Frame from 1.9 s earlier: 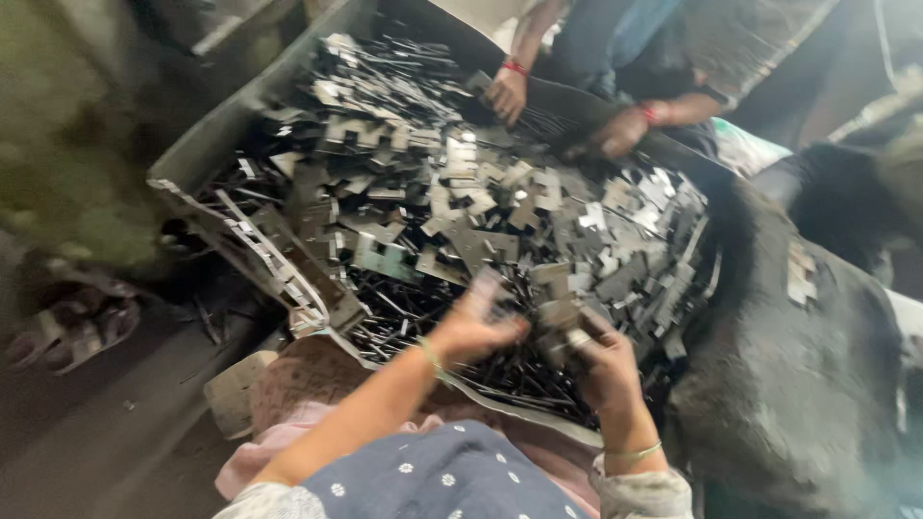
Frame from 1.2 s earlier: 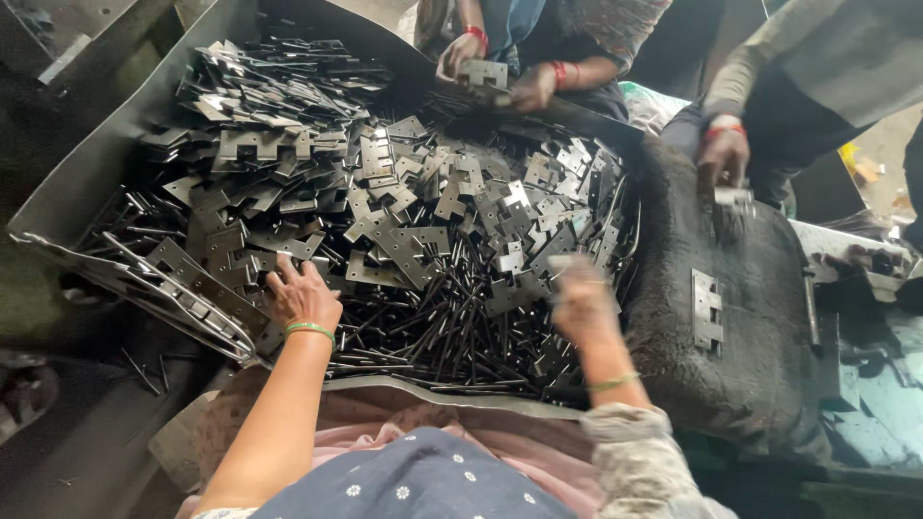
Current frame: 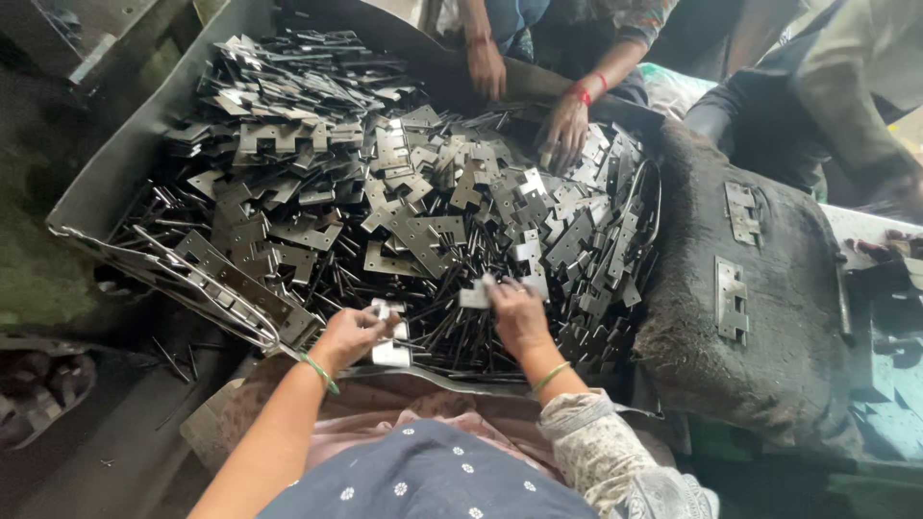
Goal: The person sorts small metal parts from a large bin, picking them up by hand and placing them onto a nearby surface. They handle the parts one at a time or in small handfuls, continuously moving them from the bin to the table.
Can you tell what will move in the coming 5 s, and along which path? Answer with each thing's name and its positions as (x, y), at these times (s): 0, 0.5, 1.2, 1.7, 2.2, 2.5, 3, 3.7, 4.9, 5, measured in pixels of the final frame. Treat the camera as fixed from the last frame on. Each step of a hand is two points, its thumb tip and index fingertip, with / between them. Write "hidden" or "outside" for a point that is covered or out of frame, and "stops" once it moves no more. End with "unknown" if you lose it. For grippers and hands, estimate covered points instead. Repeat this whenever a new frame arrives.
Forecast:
notched steel hinge leaf: (389, 332) (350, 316) (433, 333) (440, 339) (469, 339) (493, 355) (438, 336) (426, 352) (744, 295) (731, 296)
notched steel hinge leaf: (483, 293) (492, 285) (473, 300) (528, 315) (498, 338) (521, 346) (774, 455) (546, 344) hidden hidden
left hand: (400, 335)/(391, 323) (361, 320)/(377, 279) (448, 322)/(457, 298) (448, 352)/(471, 302) (493, 361)/(503, 316) (504, 373)/(521, 327) (436, 319)/(444, 320) (437, 338)/(434, 325) (426, 263)/(385, 223) (431, 262)/(398, 226)
right hand: (512, 305)/(497, 279) (512, 293)/(504, 265) (497, 308)/(496, 274) (520, 321)/(521, 295) (489, 345)/(489, 335) (514, 339)/(514, 329) (764, 461)/(771, 454) (562, 348)/(572, 314) (752, 313)/(778, 283) (714, 306)/(725, 283)

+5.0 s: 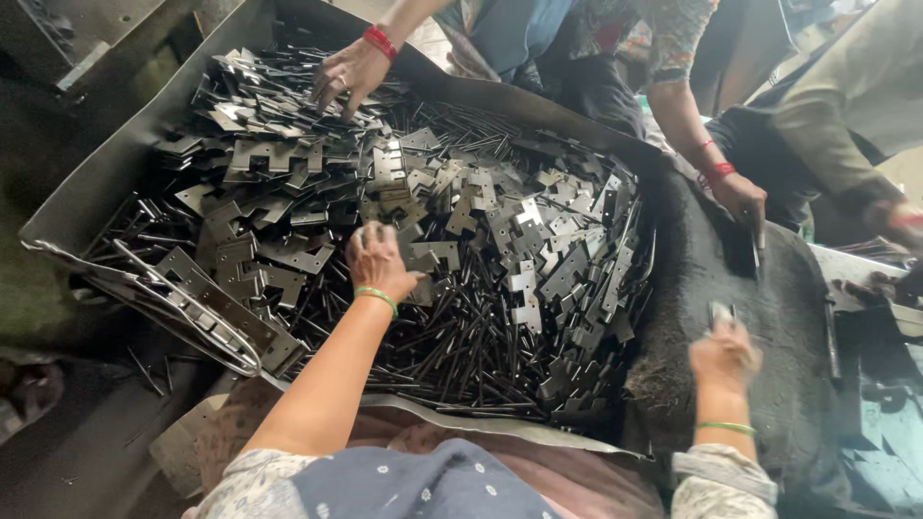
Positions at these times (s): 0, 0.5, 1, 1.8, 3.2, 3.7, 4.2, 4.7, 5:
notched steel hinge leaf: (721, 320) (725, 344) (725, 344) (725, 344) (725, 344) hidden hidden hidden hidden
notched steel hinge leaf: hidden (371, 239) (562, 327) (585, 308) (757, 360) stops
notched steel hinge leaf: hidden hidden hidden hidden (572, 276) (465, 344) (738, 281) (704, 306) (704, 306)
notched steel hinge leaf: hidden hidden hidden hidden hidden hidden (376, 222) (418, 247) (359, 211)
left hand: (425, 275)/(393, 237) (401, 236)/(406, 232) (439, 272)/(441, 271) (464, 270)/(458, 253) (438, 280)/(441, 266) (452, 280)/(472, 289) (405, 257)/(374, 220) (424, 262)/(425, 244) (356, 249)/(344, 236)
right hand: (703, 329)/(714, 306) (523, 327)/(515, 308) (611, 328)/(609, 310) (600, 328)/(601, 302) (569, 300)/(575, 288) (482, 358)/(481, 329) (716, 309)/(732, 295) (519, 294)/(527, 258) (500, 305)/(501, 275)

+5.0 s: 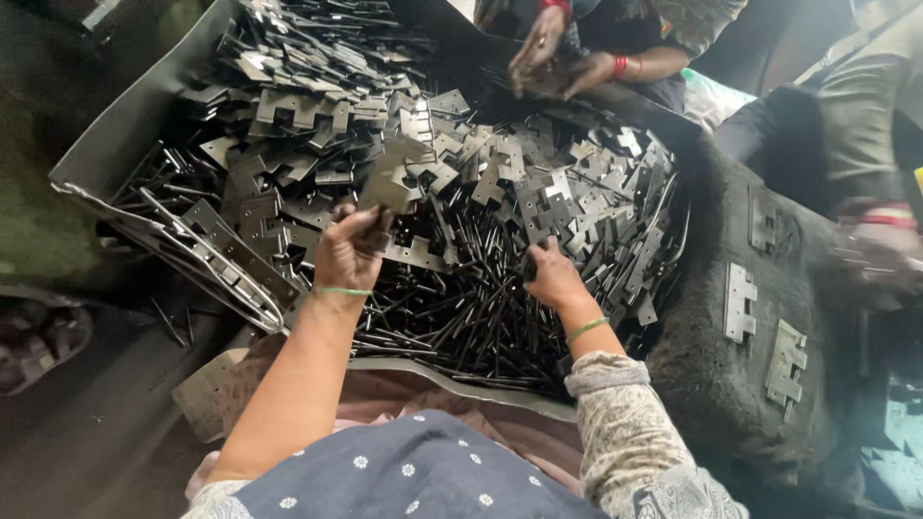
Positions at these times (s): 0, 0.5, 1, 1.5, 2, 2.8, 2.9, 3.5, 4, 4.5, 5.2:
notched steel hinge leaf: (392, 180) (635, 300) (555, 302) (654, 306) (754, 326) (754, 326) (754, 326) hidden hidden hidden hidden
notched steel hinge leaf: (415, 254) (451, 278) (479, 307) hidden hidden hidden hidden hidden hidden hidden hidden
notched steel hinge leaf: hidden hidden hidden hidden (652, 322) (595, 360) (630, 340) (529, 347) (792, 319) (740, 353) hidden
notched steel hinge leaf: hidden hidden hidden hidden hidden (480, 272) (483, 269) (515, 330) hidden hidden hidden
notched steel hinge leaf: hidden hidden (423, 243) (423, 243) (423, 243) (423, 243) (423, 243) (423, 243) (436, 245) (537, 280) (623, 348)
left hand: (386, 219)/(375, 205) (443, 274)/(457, 270) (483, 278)/(500, 281) (460, 248)/(471, 236) (501, 242)/(502, 245) (479, 273)/(491, 265) (483, 275)/(491, 264) (516, 294)/(528, 304) (440, 271)/(444, 252) (468, 251)/(492, 260) (478, 271)/(486, 264)
right hand: (525, 287)/(529, 256) (656, 350)/(662, 327) (553, 344)/(560, 313) (662, 339)/(664, 315) (642, 333)/(655, 314) (644, 355)/(648, 340) (664, 362)/(666, 343) (541, 373)/(553, 333) (761, 351)/(791, 325) (606, 364)/(591, 345) (647, 372)/(656, 355)

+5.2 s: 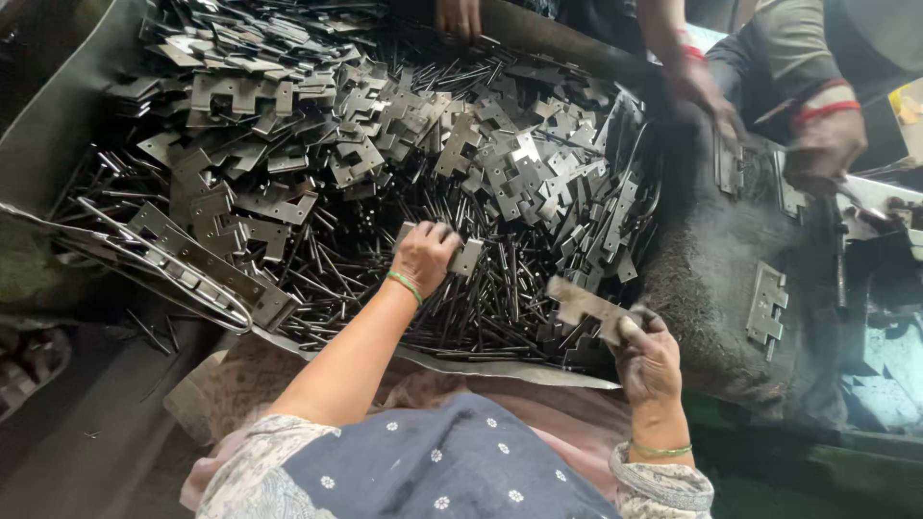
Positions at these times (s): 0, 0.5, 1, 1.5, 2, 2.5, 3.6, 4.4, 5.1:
notched steel hinge leaf: (588, 307) (530, 310) (559, 311) (713, 300) (768, 282) (754, 303) (754, 303) hidden hidden
notched steel hinge leaf: (444, 251) (487, 297) hidden hidden hidden hidden hidden hidden hidden
notched steel hinge leaf: hidden hidden hidden (315, 280) (475, 311) (434, 225) (536, 289) (614, 283) (765, 298)
left hand: (445, 248)/(452, 239) (486, 269)/(500, 269) (326, 303)/(327, 300) (293, 269)/(295, 239) (430, 295)/(432, 283) (397, 271)/(386, 198) (446, 285)/(455, 273) (332, 287)/(324, 247) (322, 228)/(328, 226)
right hand: (624, 326)/(632, 308) (550, 339)/(558, 307) (586, 320)/(576, 293) (669, 315)/(665, 294) (699, 291)/(705, 272) (620, 272)/(621, 268) (529, 321)/(529, 293) (633, 304)/(628, 283) (646, 270)/(649, 251)

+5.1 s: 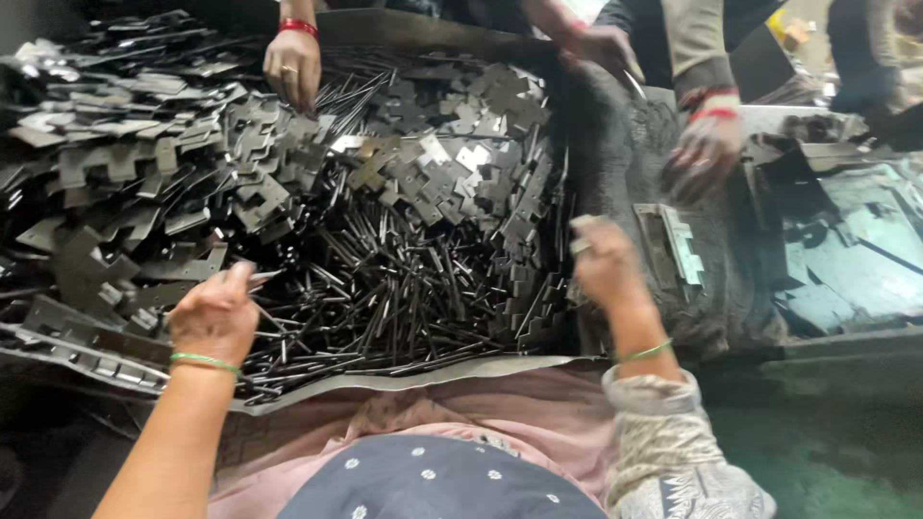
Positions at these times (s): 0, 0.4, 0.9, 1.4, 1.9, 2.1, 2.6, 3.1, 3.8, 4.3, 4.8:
notched steel hinge leaf: (252, 278) (247, 263) (504, 237) (503, 269) (401, 359) (394, 322) (654, 226) (654, 247) hidden hidden hidden
notched steel hinge leaf: hidden hidden (358, 301) (301, 291) (421, 347) hidden hidden hidden hidden hidden hidden
notched steel hinge leaf: hidden hidden hidden hidden hidden hidden hidden (318, 327) (548, 311) (512, 295) (427, 338)
notched steel hinge leaf: hidden hidden hidden (428, 347) (428, 347) (428, 347) (428, 347) (409, 339) (381, 329) (354, 294) (413, 323)
left hand: (246, 283)/(254, 279) (298, 300)/(271, 242) (362, 301)/(365, 295) (324, 281)/(326, 275) (399, 301)/(436, 318) (408, 332)/(419, 305) (253, 369)/(231, 356) (294, 312)/(314, 316) (388, 323)/(375, 314) (347, 311)/(352, 270) (408, 307)/(430, 307)
right hand: (585, 246)/(584, 228) (504, 255)/(521, 226) (533, 246)/(539, 240) (527, 304)/(521, 279) (436, 350)/(405, 311) (440, 339)/(427, 303) (649, 240)/(655, 211) (447, 356)/(427, 342) (561, 315)/(562, 291) (514, 304)/(513, 276) (444, 350)/(431, 307)

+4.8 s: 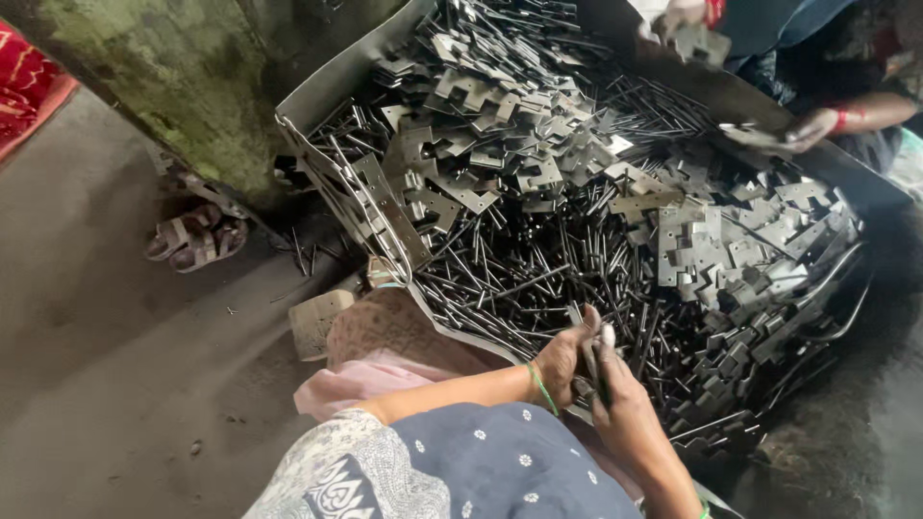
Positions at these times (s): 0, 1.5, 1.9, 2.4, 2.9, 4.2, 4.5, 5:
notched steel hinge leaf: (594, 360) outside (886, 434) hidden hidden hidden hidden hidden
notched steel hinge leaf: hidden hidden (551, 308) (539, 286) (593, 300) hidden hidden hidden
notched steel hinge leaf: hidden hidden hidden (684, 386) (647, 399) (691, 367) outside (911, 452)
notched steel hinge leaf: hidden (630, 294) (630, 294) (630, 294) (630, 294) (630, 294) (577, 281) (585, 288)
left hand: (598, 324)/(611, 337) (558, 361)/(595, 329) (542, 346)/(550, 294) (538, 290)/(548, 282) (545, 289)/(576, 258) (609, 387)/(613, 343) (520, 319)/(548, 304) (532, 282)/(543, 274)
right hand: (598, 380)/(612, 338) (910, 478)/outside (667, 361)/(692, 358) (707, 393)/(723, 380) (650, 416)/(662, 400) (717, 402)/(720, 377) outside (709, 424)/(706, 414)

